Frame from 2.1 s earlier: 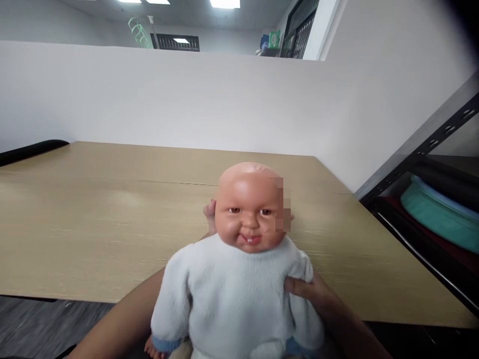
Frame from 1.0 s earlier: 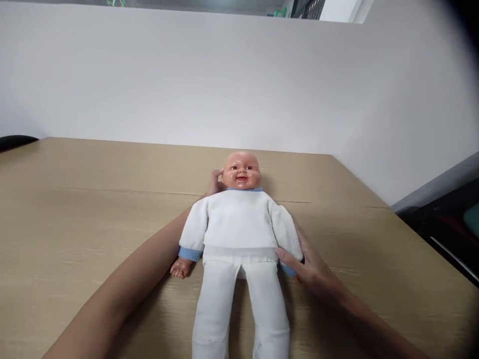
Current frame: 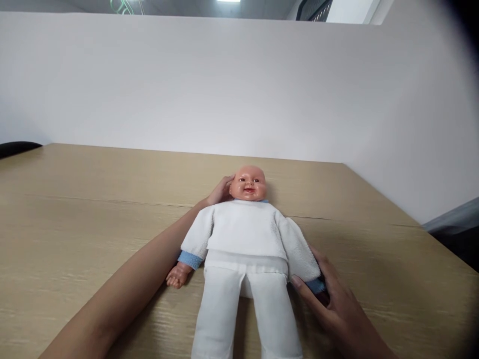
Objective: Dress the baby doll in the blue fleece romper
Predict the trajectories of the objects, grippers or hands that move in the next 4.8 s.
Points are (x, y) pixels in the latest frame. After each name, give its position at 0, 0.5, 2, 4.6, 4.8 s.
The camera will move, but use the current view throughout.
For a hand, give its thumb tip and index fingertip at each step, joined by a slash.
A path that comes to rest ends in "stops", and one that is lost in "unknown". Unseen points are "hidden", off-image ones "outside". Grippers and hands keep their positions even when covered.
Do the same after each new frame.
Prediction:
baby doll in white outfit: (246, 249) (246, 249) (246, 248) (246, 301) (246, 301)
right hand: (294, 277)/(299, 245) (295, 278)/(297, 247) (295, 276)/(297, 245) outside unknown

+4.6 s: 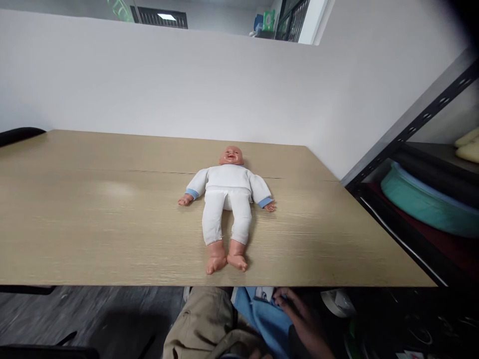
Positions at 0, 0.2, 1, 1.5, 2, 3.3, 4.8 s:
blue fleece romper: (262, 317) (258, 322) (244, 206) (228, 184) (222, 176) (233, 179) (239, 179)
right hand: (279, 295)/(275, 302) (266, 318)/(262, 328) (253, 128)/(238, 121) (244, 171)/(243, 150) (259, 187)/(246, 161) (241, 187)/(231, 173) (246, 178)/(230, 179)

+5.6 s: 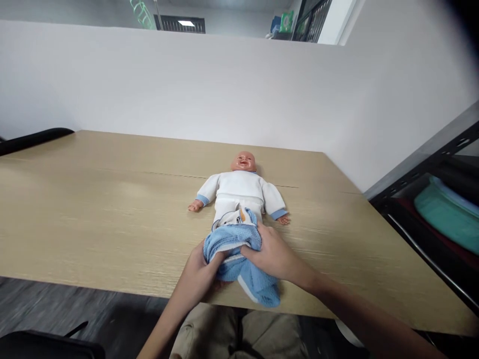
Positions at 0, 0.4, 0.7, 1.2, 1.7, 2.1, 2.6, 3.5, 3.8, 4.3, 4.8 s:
blue fleece romper: (241, 253) (242, 241) (240, 241) (236, 263) (235, 256) (235, 235) (239, 233) (245, 235) (246, 234) stops
left hand: (229, 244)/(229, 240) (228, 230)/(230, 225) (225, 234)/(225, 229) (218, 262)/(222, 254) (214, 251)/(217, 238) (211, 226)/(212, 224) (214, 232)/(217, 219) (250, 221)/(256, 220) (257, 217)/(259, 218) (250, 234)/(251, 234) (252, 237)/(252, 238)
right hand: (240, 246)/(240, 234) (245, 232)/(244, 222) (245, 228)/(249, 225) (234, 251)/(237, 247) (238, 257)/(232, 236) (236, 235)/(235, 231) (258, 228)/(253, 221) (262, 247)/(251, 232) (261, 234)/(253, 227) (262, 248)/(268, 245) (265, 235)/(257, 239)

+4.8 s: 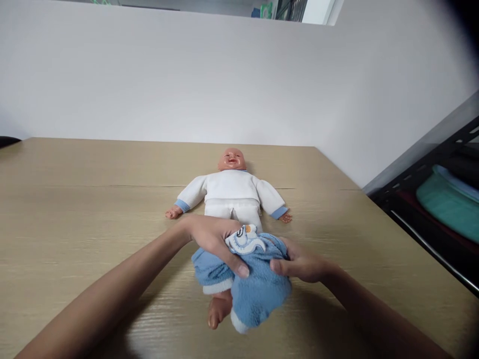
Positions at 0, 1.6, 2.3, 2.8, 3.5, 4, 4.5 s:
blue fleece romper: (245, 271) (247, 254) (253, 289) (259, 294) (259, 277) (246, 265) (235, 250)
left hand: (248, 281)/(248, 276) (234, 288)/(242, 275) (248, 289)/(253, 266) (250, 293)/(256, 265) (253, 298)/(256, 252) (243, 282)/(241, 261) (208, 237)/(207, 237)
right hand: (266, 271)/(254, 268) (261, 285)/(253, 269) (248, 309)/(255, 279) (275, 309)/(280, 298) (267, 294)/(277, 271) (269, 277)/(266, 259) (261, 227)/(259, 226)

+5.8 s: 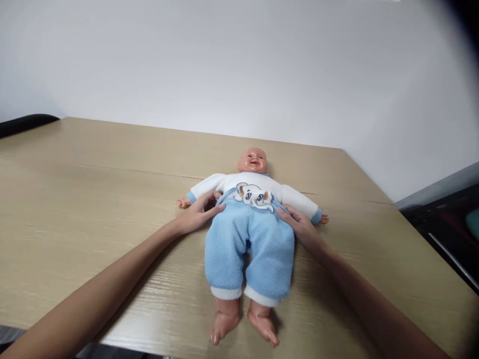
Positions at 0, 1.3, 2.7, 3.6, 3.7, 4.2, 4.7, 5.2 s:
left hand: (226, 206)/(222, 206) (223, 199)/(226, 195) (225, 193)/(225, 191) (221, 191)/(222, 194) (222, 193)/(220, 197) (221, 195)/(220, 198) (215, 187)/(214, 192) (217, 189)/(216, 193)
right hand: (276, 210)/(273, 217) (282, 207)/(267, 210) (281, 204)/(273, 199) (284, 206)/(280, 208) (284, 207)/(282, 211) (282, 210)/(282, 214) (275, 196)/(276, 200) (227, 172)/(229, 170)

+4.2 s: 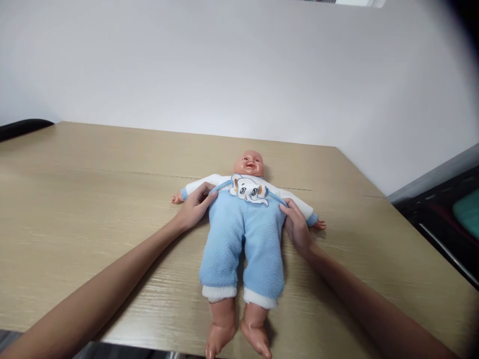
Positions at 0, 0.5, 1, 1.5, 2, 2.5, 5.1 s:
left hand: (219, 192)/(218, 196) (213, 185)/(211, 191) (214, 187)/(214, 191) (211, 187)/(212, 190) (210, 195)/(211, 193) (197, 193)/(201, 190) (230, 176)/(228, 178)
right hand: (279, 205)/(279, 210) (271, 192)/(273, 196) (224, 171)/(226, 168) (209, 186)/(199, 190) (220, 176)/(206, 168) (223, 179)/(207, 177) (241, 181)/(246, 186)

